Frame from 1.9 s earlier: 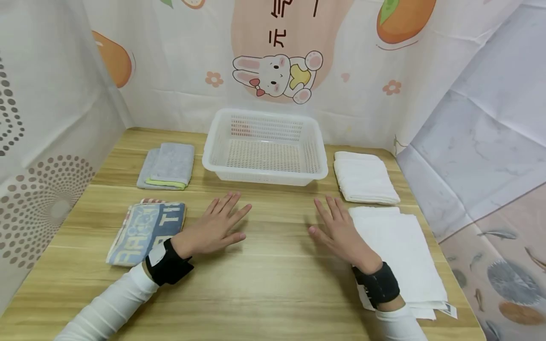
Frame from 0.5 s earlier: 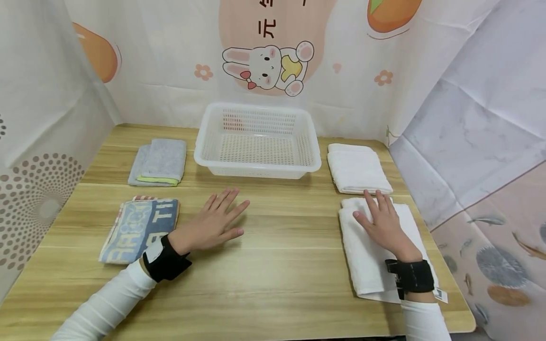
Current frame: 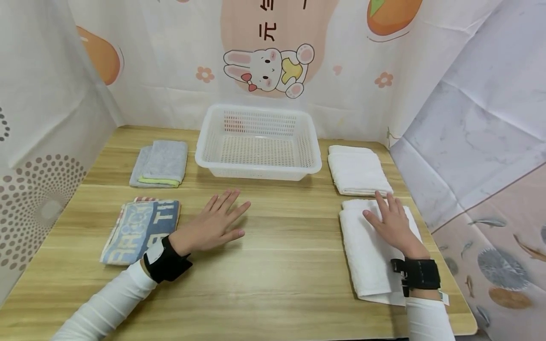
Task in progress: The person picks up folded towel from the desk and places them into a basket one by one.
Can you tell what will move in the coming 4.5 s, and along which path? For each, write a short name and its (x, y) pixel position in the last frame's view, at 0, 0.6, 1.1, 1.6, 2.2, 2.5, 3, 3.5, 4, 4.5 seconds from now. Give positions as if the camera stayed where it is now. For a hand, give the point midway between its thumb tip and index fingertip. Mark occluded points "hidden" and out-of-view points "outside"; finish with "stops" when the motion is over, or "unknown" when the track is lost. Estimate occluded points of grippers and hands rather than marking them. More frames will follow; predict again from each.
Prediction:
white folded towel with tag: (388, 250) (388, 250) (388, 250) (388, 250) (388, 250) (388, 250) (386, 252) (383, 250) (378, 248) (374, 247)
right hand: (378, 203) (387, 204) (388, 207) (388, 211) (390, 214) (391, 214) (386, 216) (382, 215) (375, 213) (371, 212)

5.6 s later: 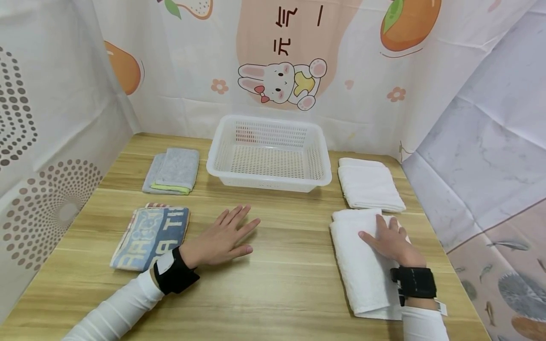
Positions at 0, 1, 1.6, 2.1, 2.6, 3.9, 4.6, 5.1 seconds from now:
white folded towel with tag: (380, 262) (375, 261) (372, 261) (370, 260) (367, 259) (349, 256) (336, 253) (334, 253)
right hand: (376, 225) (371, 224) (368, 224) (367, 223) (364, 223) (348, 220) (335, 217) (334, 217)

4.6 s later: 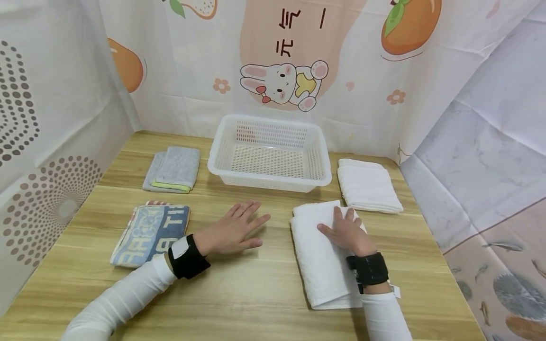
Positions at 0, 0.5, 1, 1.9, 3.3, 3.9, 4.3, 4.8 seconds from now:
white folded towel with tag: (335, 253) (333, 253) (328, 252) (321, 252) (311, 248) (305, 246) (304, 247) (300, 246)
right hand: (334, 217) (333, 217) (330, 217) (326, 218) (317, 216) (311, 215) (307, 215) (304, 214)

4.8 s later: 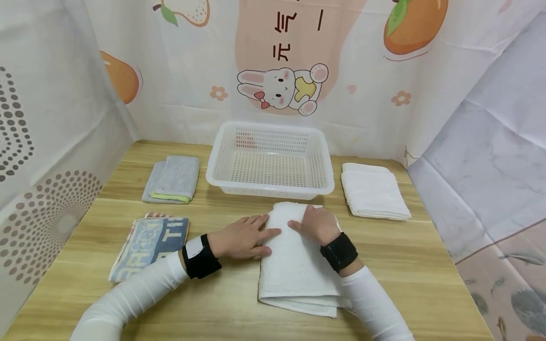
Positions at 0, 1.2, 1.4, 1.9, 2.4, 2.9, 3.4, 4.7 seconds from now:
white folded towel with tag: (302, 257) (296, 254) (294, 253) (290, 252) (286, 251) (279, 252) stops
left hand: (280, 243) (278, 238) (274, 238) (270, 238) (267, 238) (264, 233) (263, 229) (265, 224)
right hand: (306, 223) (300, 225) (296, 223) (292, 224) (288, 224) (283, 223) (279, 222) (303, 214)

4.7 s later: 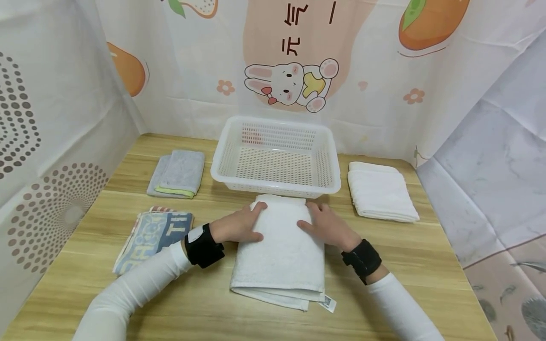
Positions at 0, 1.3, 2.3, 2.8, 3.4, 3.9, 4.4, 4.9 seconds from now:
left hand: (269, 222) (266, 219) (264, 216) (268, 226) (270, 230) (270, 233) (268, 235) (267, 238)
right hand: (308, 213) (313, 227) (304, 220) (307, 223) (305, 223) (305, 223) (309, 222) (299, 235)

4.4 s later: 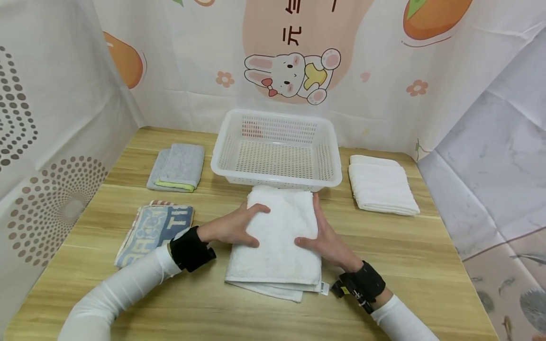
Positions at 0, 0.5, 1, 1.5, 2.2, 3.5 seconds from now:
white folded towel with tag: (277, 240) (278, 242) (279, 239) (279, 240) (281, 222) (290, 169)
left hand: (269, 229) (268, 232) (268, 228) (268, 229) (270, 212) (276, 159)
right hand: (311, 216) (301, 229) (304, 229) (306, 229) (308, 214) (318, 160)

